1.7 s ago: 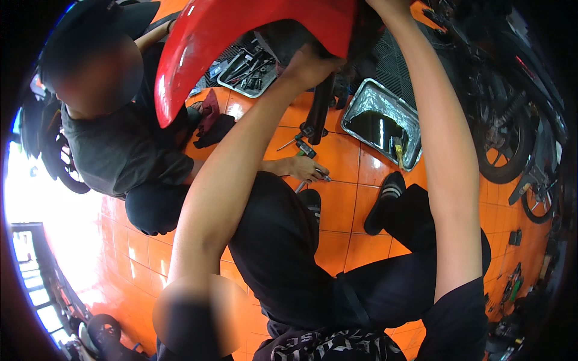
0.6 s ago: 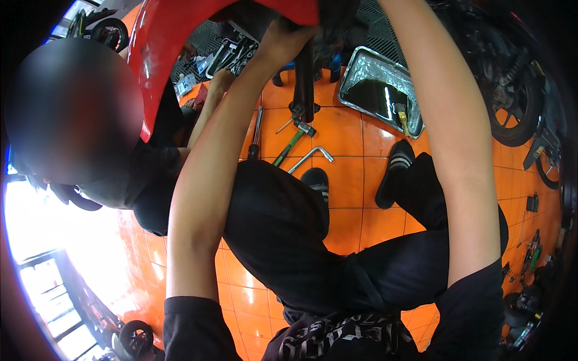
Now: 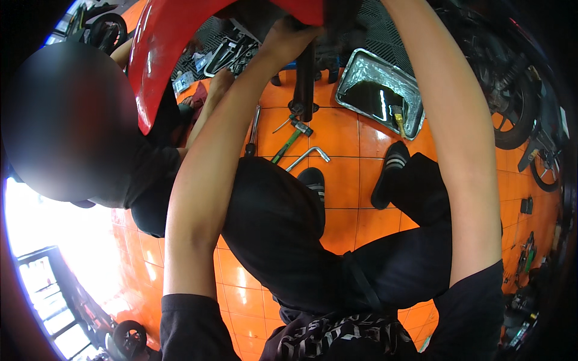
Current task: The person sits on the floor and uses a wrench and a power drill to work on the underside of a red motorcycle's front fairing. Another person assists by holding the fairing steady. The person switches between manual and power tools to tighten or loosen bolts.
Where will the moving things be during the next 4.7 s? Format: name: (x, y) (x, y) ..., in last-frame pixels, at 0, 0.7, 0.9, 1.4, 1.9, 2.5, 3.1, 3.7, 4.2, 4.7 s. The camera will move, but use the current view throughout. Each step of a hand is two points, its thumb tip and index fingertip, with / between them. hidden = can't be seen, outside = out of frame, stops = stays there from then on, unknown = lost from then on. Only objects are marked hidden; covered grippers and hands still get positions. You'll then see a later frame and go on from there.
silver L-shaped socket wrench: (306, 154) (306, 154) (306, 154) (324, 147) (391, 111) (406, 76) outside (330, 4) outside outside
left hand: (323, 32)/(313, 32) (305, 25)/(295, 16) (330, 30)/(319, 21) (314, 35)/(304, 33) (314, 34)/(304, 31) (310, 36)/(302, 36) (312, 37)/(303, 36) (308, 39)/(302, 40) (327, 54)/(317, 45) (318, 43)/(312, 44)
right hand: outside (357, 6)/(355, 13) (334, 145)/(339, 140) (338, 156)/(338, 150) (327, 144)/(330, 138) (364, 98)/(364, 92) outside outside outside outside

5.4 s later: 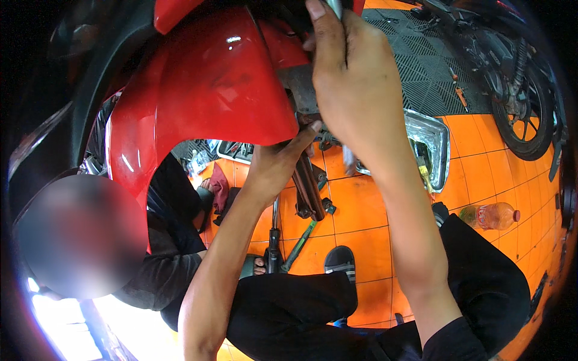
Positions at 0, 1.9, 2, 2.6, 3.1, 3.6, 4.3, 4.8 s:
silver L-shaped socket wrench: (340, 45) (308, 75) (336, 53) (348, 42) (301, 54) (256, 74) (281, 57) (261, 67)
left hand: (312, 126)/(309, 133) (318, 130)/(310, 125) (320, 125)/(313, 130) (317, 126)/(310, 128) (313, 132)/(300, 109) (317, 125)/(301, 132) (317, 120)/(310, 127) (313, 124)/(306, 125)
right hand: (320, 6)/(323, 41) (342, 7)/(277, 58) (351, 2)/(305, 56) outside/(348, 46) outside/(308, 44) (188, 116)/(239, 149) (289, 57)/(249, 75) (233, 74)/(211, 114)

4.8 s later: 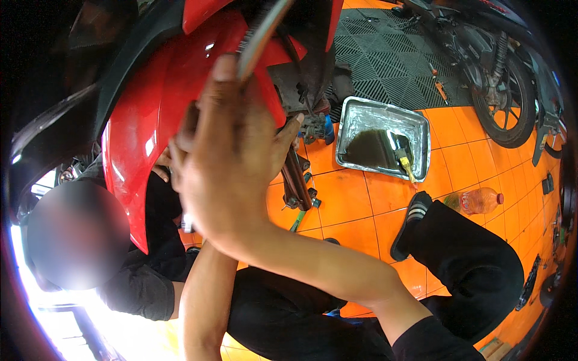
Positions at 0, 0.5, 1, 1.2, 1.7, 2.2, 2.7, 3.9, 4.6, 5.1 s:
silver L-shaped socket wrench: (246, 65) (313, 43) (319, 32) (313, 34) (292, 56) (254, 55) (228, 58) (309, 45) (324, 23) (312, 37)
right hand: (222, 71)/(202, 108) (308, 52)/(309, 95) (313, 44)/(314, 88) (310, 43)/(319, 94) (277, 111)/(308, 131) (214, 120)/(250, 146) (177, 104)/(189, 146) (310, 66)/(306, 111) (323, 41)/(331, 76) (307, 94)/(333, 120)

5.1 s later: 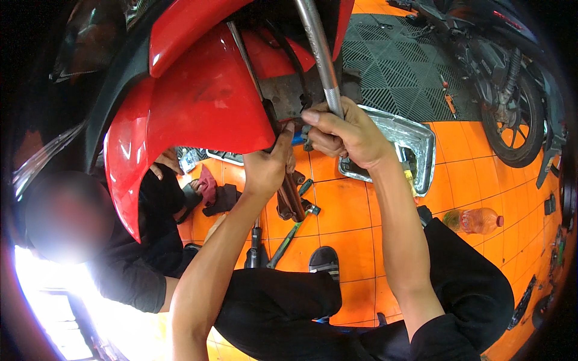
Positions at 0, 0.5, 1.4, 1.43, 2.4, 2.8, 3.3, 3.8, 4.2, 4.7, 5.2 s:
silver L-shaped socket wrench: (321, 50) (313, 60) (279, 83) (271, 83) (241, 127) (271, 62) (243, 91) (308, 60) (314, 45) (331, 30) (321, 37)
left hand: (291, 128)/(288, 136) (286, 133)/(282, 137) (282, 148)/(275, 135) (281, 149)/(274, 135) (279, 142)/(269, 137) (268, 137)/(258, 133) (279, 124)/(264, 121) (285, 125)/(281, 128) (286, 128)/(282, 139) (285, 129)/(278, 141) (285, 128)/(280, 137)
right hand: (312, 110)/(337, 137) (294, 133)/(313, 155) (245, 167)/(276, 183) (245, 167)/(275, 183) (197, 174)/(216, 197) (241, 119)/(241, 155) (215, 147)/(224, 184) (304, 105)/(297, 140) (314, 87)/(309, 110) (330, 58)/(331, 69) (318, 65)/(321, 82)

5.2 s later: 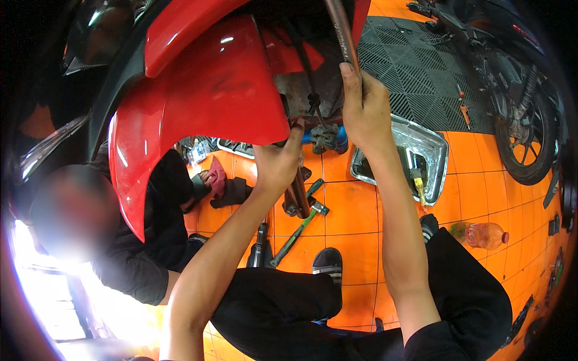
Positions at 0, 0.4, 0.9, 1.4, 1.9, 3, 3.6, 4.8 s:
silver L-shaped socket wrench: (344, 36) (354, 33) (344, 53) (358, 93) (359, 86) (379, 61) (383, 59) (355, 67)
left hand: (301, 126)/(295, 134) (309, 121)/(302, 131) (305, 125)/(298, 141) (309, 134)/(304, 139) (312, 125)/(303, 124) (320, 112)/(310, 113) (318, 117)/(310, 110) (310, 116)/(304, 112)
right hand: (341, 65)/(341, 82) (350, 59)/(346, 81) (355, 83)/(357, 122) (333, 110)/(354, 131) (344, 90)/(356, 121) (368, 79)/(372, 105) (370, 81)/(373, 110) (339, 91)/(344, 130)

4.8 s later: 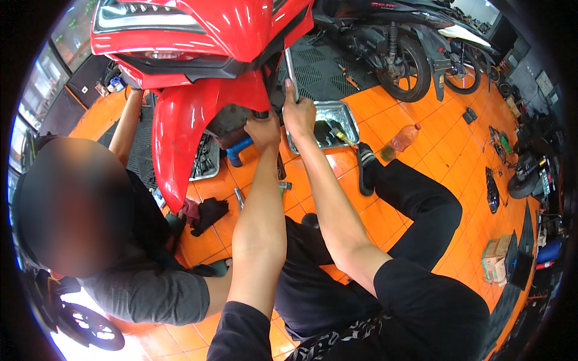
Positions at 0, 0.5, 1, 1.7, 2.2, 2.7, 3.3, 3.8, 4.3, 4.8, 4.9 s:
silver L-shaped socket wrench: (291, 68) (283, 70) (283, 62) (273, 59) (275, 45) (281, 41) (284, 43) (289, 52) (291, 63) (281, 57) (280, 55)
left hand: (271, 104)/(263, 106) (271, 104)/(259, 103) (267, 104)/(259, 103) (258, 110)/(259, 118) (259, 111)/(257, 115) (259, 110)/(256, 116) (260, 109)/(251, 114) (259, 116)/(248, 118) (258, 119)/(254, 120) (258, 117)/(247, 120) (257, 117)/(245, 118)
right hand: (289, 80)/(291, 107) (283, 83)/(284, 114) (286, 84)/(284, 101) (280, 83)/(284, 90) (288, 67)/(296, 62) (296, 54)/(298, 51) (292, 54)/(301, 57) (290, 59)/(304, 58) (287, 68)/(298, 76) stops

